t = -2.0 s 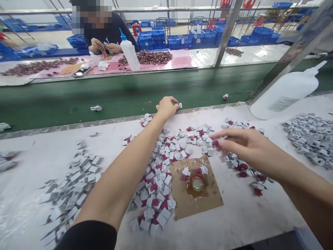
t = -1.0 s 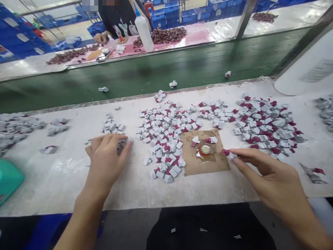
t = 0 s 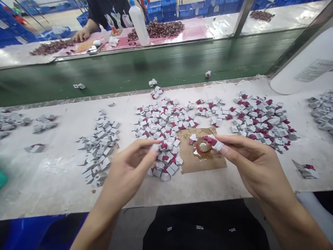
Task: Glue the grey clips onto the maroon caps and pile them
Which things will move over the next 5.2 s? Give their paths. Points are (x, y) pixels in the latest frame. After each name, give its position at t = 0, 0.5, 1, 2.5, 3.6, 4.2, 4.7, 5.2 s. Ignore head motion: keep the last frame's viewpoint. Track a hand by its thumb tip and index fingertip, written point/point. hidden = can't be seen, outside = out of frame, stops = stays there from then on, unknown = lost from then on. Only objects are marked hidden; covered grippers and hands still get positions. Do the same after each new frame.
maroon cap with grey clip: (215, 144) (220, 144) (180, 94) hidden hidden hidden hidden hidden
grey clip: (155, 147) (210, 142) hidden hidden hidden hidden hidden hidden
maroon cap with grey clip: hidden hidden hidden hidden (209, 148) (214, 149) (221, 138) (214, 137)
grey clip: hidden hidden hidden hidden (133, 144) (133, 147) (201, 134) (206, 134)
left hand: (160, 150)/(160, 146) (217, 145)/(218, 140) (184, 97)/(184, 94) (113, 132)/(114, 131) (131, 147)/(134, 144) (134, 150)/(134, 146) (208, 137)/(203, 136) (215, 136)/(213, 135)
right hand: (217, 147)/(214, 139) (222, 145)/(219, 138) (200, 92)/(192, 86) unknown

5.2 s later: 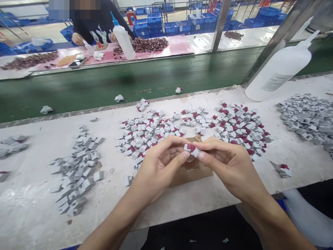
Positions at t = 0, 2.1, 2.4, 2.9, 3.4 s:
maroon cap with grey clip: hidden (221, 168) (199, 162) (192, 161) (198, 153)
grey clip: hidden hidden hidden (121, 161) (142, 149)
left hand: (194, 150)/(194, 148) (98, 162)/(103, 161) (117, 166)/(120, 167) (122, 162)/(121, 161) (142, 151)/(142, 149)
right hand: (195, 152)/(190, 148) (225, 176)/(222, 169) (205, 164)/(197, 162) (198, 161)/(189, 162) (202, 154)/(198, 148)

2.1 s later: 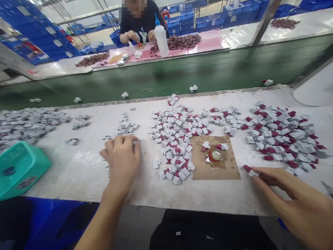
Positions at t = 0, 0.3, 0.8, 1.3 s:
maroon cap with grey clip: (250, 171) (229, 159) (221, 157) (231, 150)
grey clip: hidden hidden (152, 145) (171, 137)
left hand: (135, 142)/(137, 142) (150, 148)/(151, 149) (154, 145)/(151, 145) (172, 138)/(170, 137)
right hand: (255, 180)/(252, 173) (236, 163)/(227, 158) (228, 158)/(218, 157) (236, 151)/(230, 145)

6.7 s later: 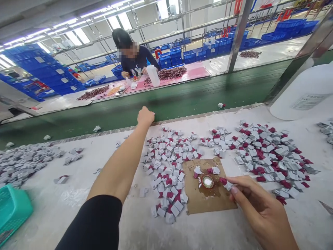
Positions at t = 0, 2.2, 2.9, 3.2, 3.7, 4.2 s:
maroon cap with grey clip: (226, 184) hidden (214, 186) (212, 187) (215, 191) (210, 202)
grey clip: hidden hidden hidden hidden (160, 191) (198, 198)
left hand: (158, 114)/(153, 112) (165, 162)/(167, 152) (141, 192)/(139, 187) (135, 190)/(140, 187) (162, 196)/(159, 189) (207, 205)/(202, 197)

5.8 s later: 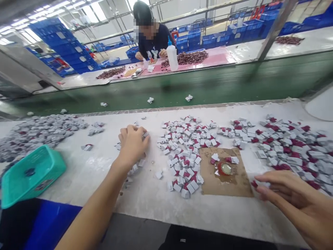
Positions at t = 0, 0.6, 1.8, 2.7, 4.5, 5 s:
maroon cap with grey clip: hidden (260, 181) (255, 173) (218, 119) hidden hidden
grey clip: (146, 135) (159, 154) (239, 169) hidden hidden hidden
left hand: (147, 135)/(146, 134) (163, 154)/(158, 155) (249, 173)/(248, 170) (218, 117)/(219, 117) (142, 138)/(143, 135) (158, 139)/(157, 136)

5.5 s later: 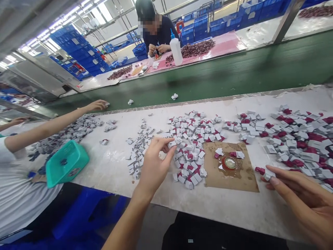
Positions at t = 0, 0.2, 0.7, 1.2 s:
maroon cap with grey clip: (265, 174) (254, 165) (239, 162) (243, 159)
grey clip: (173, 143) (164, 145) (182, 153) (215, 155)
left hand: (173, 146)/(174, 140) (169, 147)/(165, 144) (187, 157)/(182, 150) (219, 158)/(218, 154)
right hand: (269, 180)/(266, 169) (260, 169)/(256, 162) (243, 165)/(238, 159) (245, 162)/(242, 155)

